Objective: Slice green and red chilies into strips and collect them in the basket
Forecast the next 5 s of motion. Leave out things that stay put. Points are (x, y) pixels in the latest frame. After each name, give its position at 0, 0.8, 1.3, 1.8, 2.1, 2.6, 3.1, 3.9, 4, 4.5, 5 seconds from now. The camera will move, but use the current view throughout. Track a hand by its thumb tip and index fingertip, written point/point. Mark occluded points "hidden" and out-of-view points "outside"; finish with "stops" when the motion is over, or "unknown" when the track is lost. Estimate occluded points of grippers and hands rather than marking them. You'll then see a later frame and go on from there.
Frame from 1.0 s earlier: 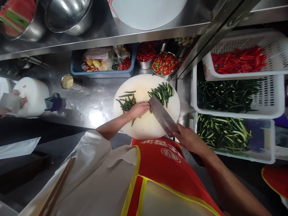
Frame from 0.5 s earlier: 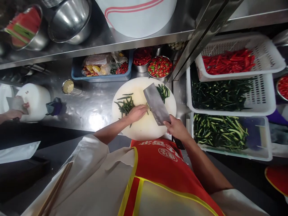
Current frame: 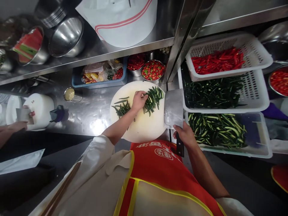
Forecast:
steel cleaver: (174, 114) (164, 111) (159, 124) (217, 155) (282, 165) outside outside (202, 143) (183, 140) (156, 135) (155, 114)
bunch of sliced green chili strips: (153, 98) (155, 98) (159, 106) (247, 134) outside (274, 138) hidden hidden hidden hidden hidden
left hand: (147, 96)/(147, 94) (155, 103)/(146, 94) (156, 106)/(152, 99) (237, 136)/(237, 122) outside (257, 136)/(257, 127) (257, 141)/(257, 127) (129, 115)/(128, 113) (129, 118)/(130, 116) (136, 129)/(139, 130) (145, 108)/(147, 109)
right hand: (173, 125)/(175, 124) (164, 121)/(164, 120) (159, 131)/(158, 130) (208, 164)/(207, 161) (274, 180)/(274, 179) outside outside (206, 164)/(206, 163) (190, 159)/(190, 158) (165, 151)/(165, 152) (161, 133)/(160, 128)

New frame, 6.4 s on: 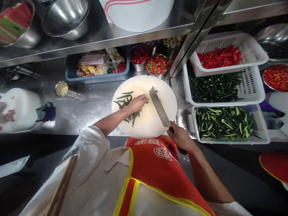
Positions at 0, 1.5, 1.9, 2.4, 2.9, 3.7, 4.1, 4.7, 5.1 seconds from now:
steel cleaver: (161, 110) (156, 106) (158, 114) (161, 108) (157, 106) (162, 108) (164, 112) (155, 98) (158, 111)
left hand: (145, 102)/(147, 103) (147, 105)/(148, 108) (129, 93)/(131, 93) (148, 104)/(149, 106) (148, 104)/(148, 107) (146, 101)/(148, 102) (149, 103)/(148, 106) (141, 99)/(142, 101) (132, 96)/(135, 97)
right hand: (168, 131)/(165, 124) (166, 123)/(168, 124) (170, 131)/(173, 134) (170, 127)/(172, 130) (166, 122)/(168, 124) (170, 127)/(171, 129) (177, 130)/(178, 133) (163, 116)/(165, 118) (169, 128)/(170, 130)

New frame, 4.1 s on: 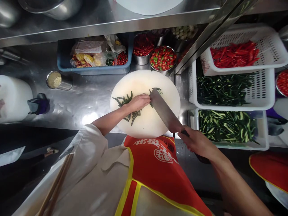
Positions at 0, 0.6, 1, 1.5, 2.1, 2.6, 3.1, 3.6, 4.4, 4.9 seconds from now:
steel cleaver: (166, 113) (158, 97) (159, 111) (163, 108) (166, 108) (157, 100) (155, 94) (164, 104) (156, 106) (166, 113)
slender green chili: hidden hidden (134, 96) (147, 95) (152, 98) hidden hidden hidden hidden hidden
left hand: (150, 102)/(149, 105) (142, 97)/(143, 100) (133, 93)/(135, 94) (143, 93)/(145, 94) (152, 97)/(151, 100) (142, 91)/(144, 92) (147, 95)/(147, 97) (150, 96)/(149, 99) (141, 102)/(142, 105) (150, 102)/(149, 105)
right hand: (178, 133)/(179, 136) (164, 117)/(166, 120) (170, 130)/(170, 132) (171, 129)/(172, 131) (172, 127)/(173, 129) (165, 119)/(166, 119) (161, 113)/(162, 114) (174, 124)/(176, 126) (166, 126)/(168, 128) (177, 135)/(178, 138)

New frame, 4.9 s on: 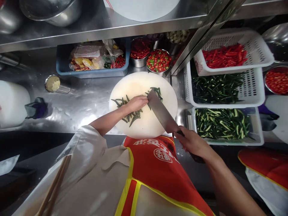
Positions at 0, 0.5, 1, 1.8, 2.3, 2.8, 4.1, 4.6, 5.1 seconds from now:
steel cleaver: (163, 113) (153, 99) (161, 110) (154, 100) (158, 115) (161, 113) (160, 110) (162, 112) (157, 101)
left hand: (148, 103)/(147, 105) (147, 103)/(147, 105) (141, 102)/(142, 105) (146, 104)/(146, 106) (138, 112)/(142, 114) (145, 103)/(147, 104) (143, 103)/(144, 105) (147, 102)/(146, 105) (141, 104)/(142, 106)
right hand: (175, 133)/(177, 136) (160, 117)/(162, 119) (169, 130)/(170, 132) (162, 118)/(164, 121) (170, 134)/(173, 137) (170, 132)/(173, 137) (168, 129)/(170, 133) (171, 132)/(173, 137) (162, 122)/(165, 126)

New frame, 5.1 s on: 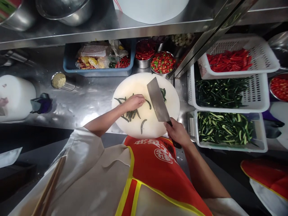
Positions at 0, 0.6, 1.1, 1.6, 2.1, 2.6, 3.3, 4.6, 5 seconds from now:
steel cleaver: (159, 102) (161, 110) (160, 113) (156, 110) (155, 115) (160, 110) (161, 111) (156, 110) (160, 110)
slender green chili: hidden hidden hidden hidden (133, 97) (143, 93) (151, 105) hidden hidden
left hand: (143, 104)/(144, 106) (148, 106)/(148, 107) (147, 105)/(147, 107) (147, 105)/(147, 107) (131, 97)/(133, 95) (138, 93)/(140, 94) (149, 104)/(150, 106) (136, 110)/(141, 112) (143, 104)/(146, 105)
right hand: (164, 123)/(166, 126) (168, 130)/(171, 133) (169, 133)/(170, 135) (166, 128)/(168, 131) (166, 132)/(168, 135) (168, 130)/(171, 135) (168, 131)/(170, 135) (166, 130)/(168, 133) (168, 130)/(170, 134)

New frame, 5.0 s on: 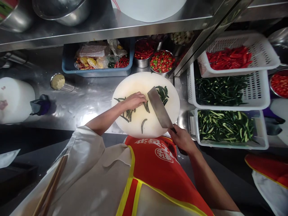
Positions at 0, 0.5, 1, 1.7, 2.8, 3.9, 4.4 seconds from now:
steel cleaver: (161, 110) (154, 115) (162, 111) (163, 111) (159, 112) (158, 105) (162, 110)
curved green chili: (143, 125) (143, 125) (143, 125) (143, 125) (143, 125) (142, 127) (151, 111)
slender green chili: (144, 104) (137, 80) (150, 108) (151, 108) hidden hidden hidden
short green chili: hidden (143, 111) (143, 111) (143, 111) (145, 108) (150, 108) hidden
left hand: (143, 103)/(147, 104) (135, 85)/(137, 82) (150, 104)/(150, 106) (149, 105)/(150, 106) (143, 107)/(145, 108) (147, 121)/(144, 119) (151, 111)/(153, 111)
right hand: (169, 130)/(171, 133) (164, 135)/(165, 138) (171, 131)/(173, 135) (174, 131)/(177, 135) (167, 131)/(169, 135) (167, 126)/(170, 130) (171, 130)/(173, 133)

